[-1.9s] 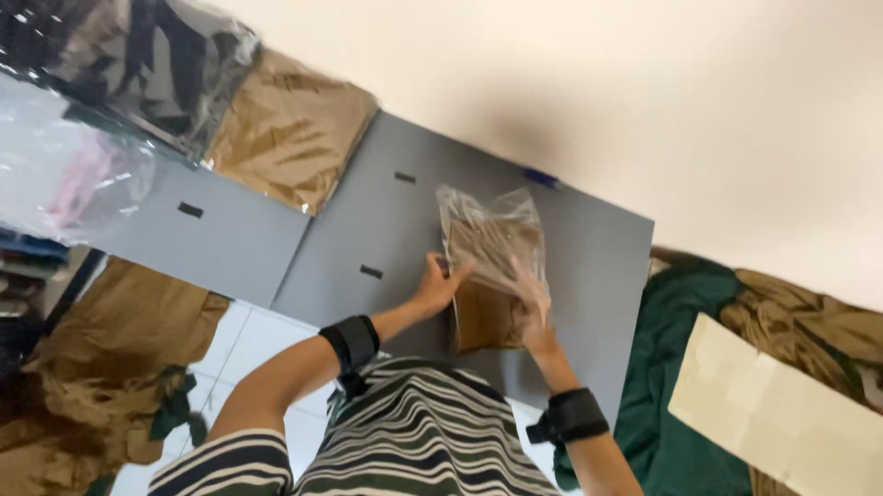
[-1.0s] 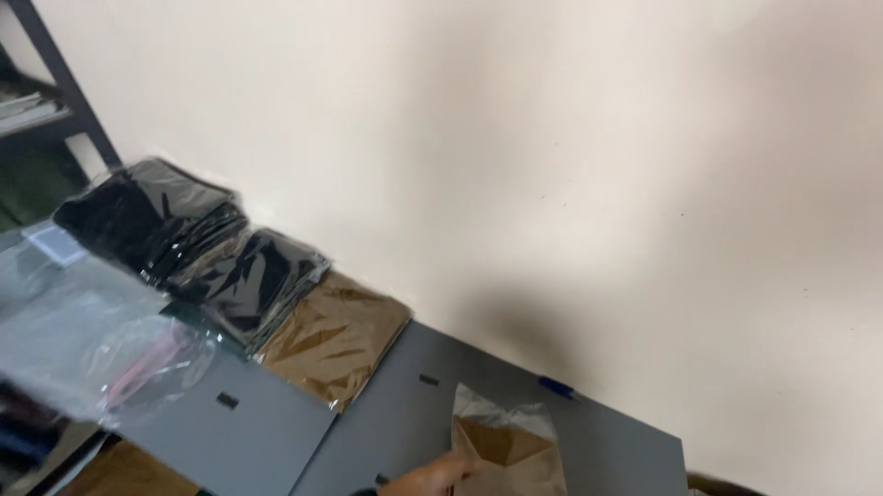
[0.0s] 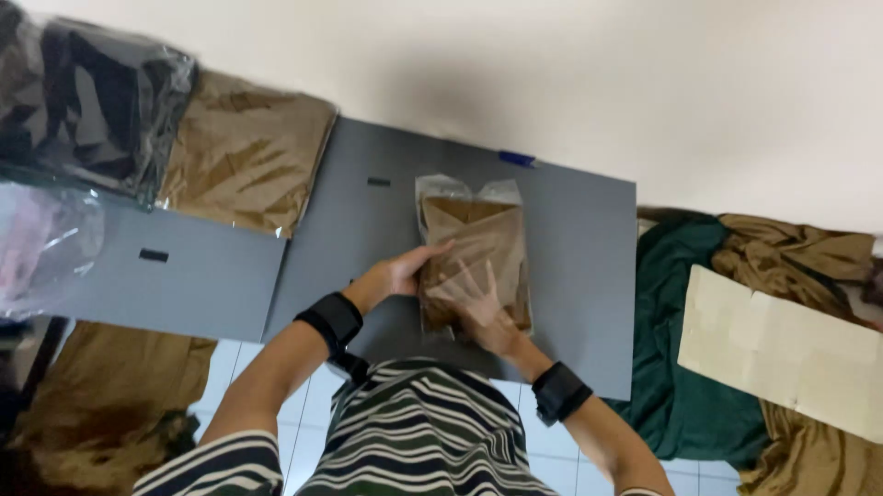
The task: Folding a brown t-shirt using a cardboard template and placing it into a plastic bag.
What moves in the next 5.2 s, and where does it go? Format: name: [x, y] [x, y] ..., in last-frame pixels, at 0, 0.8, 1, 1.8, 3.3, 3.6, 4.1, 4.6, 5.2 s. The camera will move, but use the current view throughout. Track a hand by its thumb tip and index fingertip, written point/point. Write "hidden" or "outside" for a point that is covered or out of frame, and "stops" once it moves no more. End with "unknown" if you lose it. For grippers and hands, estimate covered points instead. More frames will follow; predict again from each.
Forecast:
folded brown t-shirt: [475, 266] [479, 281] [478, 278] [463, 270] [506, 271] [530, 287] [485, 306] [480, 318] [479, 327]
clear plastic bag: [473, 256] [479, 273] [477, 270] [463, 263] [506, 267] [529, 282] [487, 294] [481, 307] [481, 318]
left hand: [445, 242]/[462, 262] [440, 270]/[416, 271] [457, 288]/[453, 281] [439, 311]/[443, 304] [416, 240]/[423, 214] [414, 250]/[429, 247] [445, 244]/[434, 214] [451, 361]/[455, 309] [432, 385]/[452, 329]
right hand: [462, 318]/[435, 293] [492, 341]/[466, 309] [497, 336]/[473, 300] [478, 329]/[455, 301] [651, 278]/[659, 270] [665, 297]/[667, 302] [589, 255]/[601, 241] [473, 349]/[491, 313] [489, 361]/[510, 325]

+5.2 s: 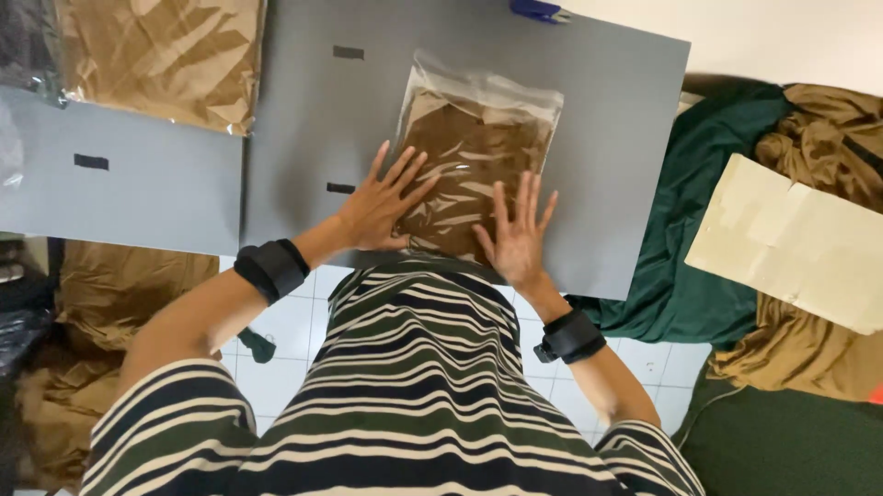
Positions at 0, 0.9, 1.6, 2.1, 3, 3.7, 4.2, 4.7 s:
folded brown t-shirt: [472, 176] [462, 171] [466, 155] [469, 170] [475, 163] [464, 150] [468, 153] [439, 142]
clear plastic bag: [475, 165] [465, 161] [467, 150] [470, 166] [475, 158] [465, 144] [471, 145] [444, 137]
left hand: [417, 239]/[441, 178] [413, 96]/[407, 53] [469, 28]/[469, 21] [463, 80]/[466, 74] [449, 95]/[460, 62] [431, 69]/[436, 54] [443, 167]/[441, 105] [456, 207]/[461, 139]
right hand: [481, 215]/[509, 175] [525, 138]/[561, 104] [551, 89]/[551, 88] [520, 110]/[524, 102] [545, 95]/[536, 80] [545, 118]/[559, 104] [549, 160]/[557, 164] [543, 161]/[550, 169]

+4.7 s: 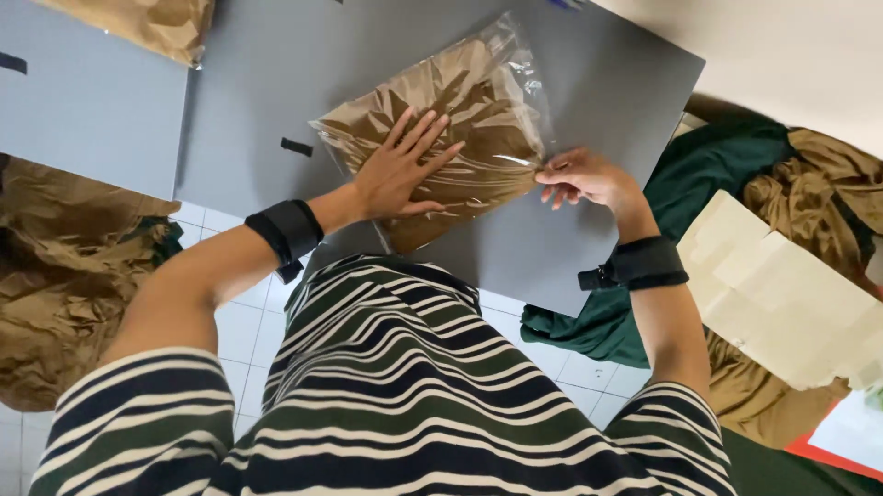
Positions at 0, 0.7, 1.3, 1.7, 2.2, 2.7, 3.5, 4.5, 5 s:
folded brown t-shirt: [439, 141] [447, 137] [451, 143] [455, 130] [515, 111] [500, 117] [491, 119] [490, 140] [492, 135]
clear plastic bag: [444, 136] [456, 130] [460, 136] [464, 123] [527, 91] [526, 86] [480, 136] [481, 152] [491, 138]
left hand: [445, 209]/[462, 142] [414, 166]/[380, 93] [473, 45]/outside [495, 40]/[492, 25] outside outside [366, 210]/[351, 204] [361, 195]/[400, 193] [400, 174]/[405, 178]
right hand: [540, 174]/[546, 183] [488, 197]/[514, 149] [544, 159]/[580, 156] [568, 138]/[564, 135] [646, 144]/[666, 145] [708, 114]/[738, 95] [498, 272]/[500, 266] [461, 279]/[458, 250] [470, 253]/[477, 229]

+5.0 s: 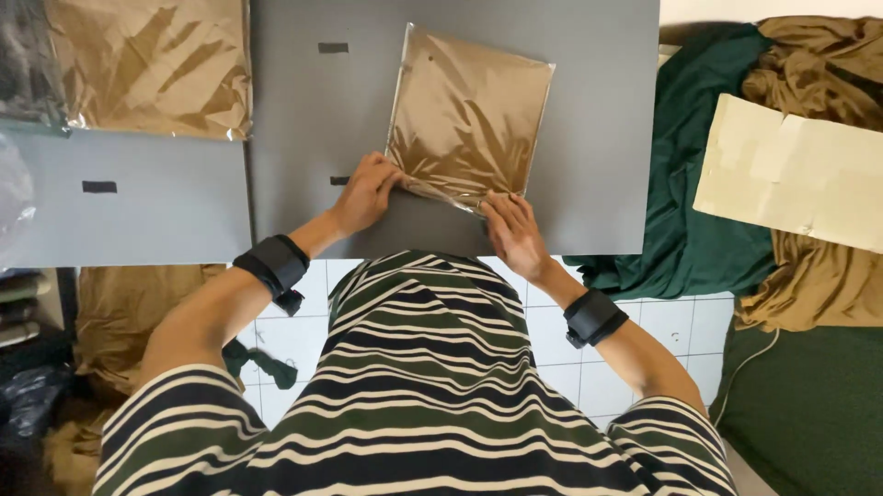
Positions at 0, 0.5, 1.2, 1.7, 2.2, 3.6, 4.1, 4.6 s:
folded brown t-shirt: [468, 117] [471, 115] [473, 116] [471, 122] [477, 118] [486, 111] [482, 102] [514, 88]
clear plastic bag: [468, 120] [471, 118] [473, 121] [471, 124] [477, 119] [486, 113] [482, 102] [514, 88]
left hand: [398, 180]/[404, 182] [407, 222]/[410, 180] [376, 201]/[399, 194] [394, 178]/[394, 178] [399, 172]/[393, 175] [402, 171]/[406, 160] [385, 177]/[409, 144] [422, 75]/[422, 56]
right hand: [485, 232]/[482, 207] [500, 206]/[502, 200] [514, 229]/[507, 216] [520, 202]/[516, 206] [524, 197]/[523, 200] [525, 195]/[530, 188] [516, 209]/[511, 184] [611, 112]/[629, 83]

